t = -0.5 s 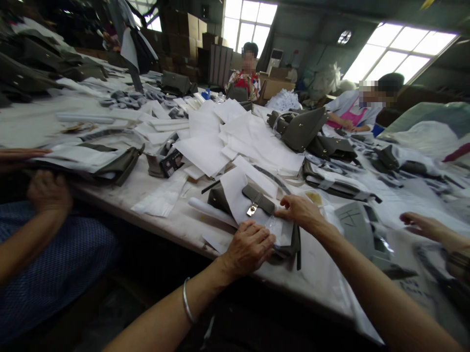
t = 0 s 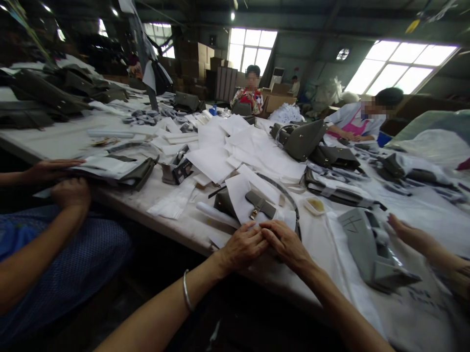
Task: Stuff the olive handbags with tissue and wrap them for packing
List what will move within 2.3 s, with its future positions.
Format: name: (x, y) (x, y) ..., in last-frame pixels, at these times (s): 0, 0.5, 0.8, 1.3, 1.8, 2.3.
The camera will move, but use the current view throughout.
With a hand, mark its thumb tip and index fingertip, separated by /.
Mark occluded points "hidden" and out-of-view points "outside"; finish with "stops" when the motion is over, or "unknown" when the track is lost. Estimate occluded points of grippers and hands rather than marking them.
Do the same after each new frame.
white rolled tissue tube: (217, 215) (213, 231) (214, 245) (221, 247) (228, 249) (234, 251)
left hand: (266, 244)/(272, 239) (257, 233)/(255, 233) (262, 242)/(260, 241) (245, 234)/(246, 220) (253, 254)/(260, 241) (242, 230)/(248, 227)
right hand: (264, 230)/(259, 228) (276, 244)/(270, 235) (270, 243)/(264, 227) (265, 239)/(256, 224) (260, 243)/(258, 226) (250, 232)/(246, 220)

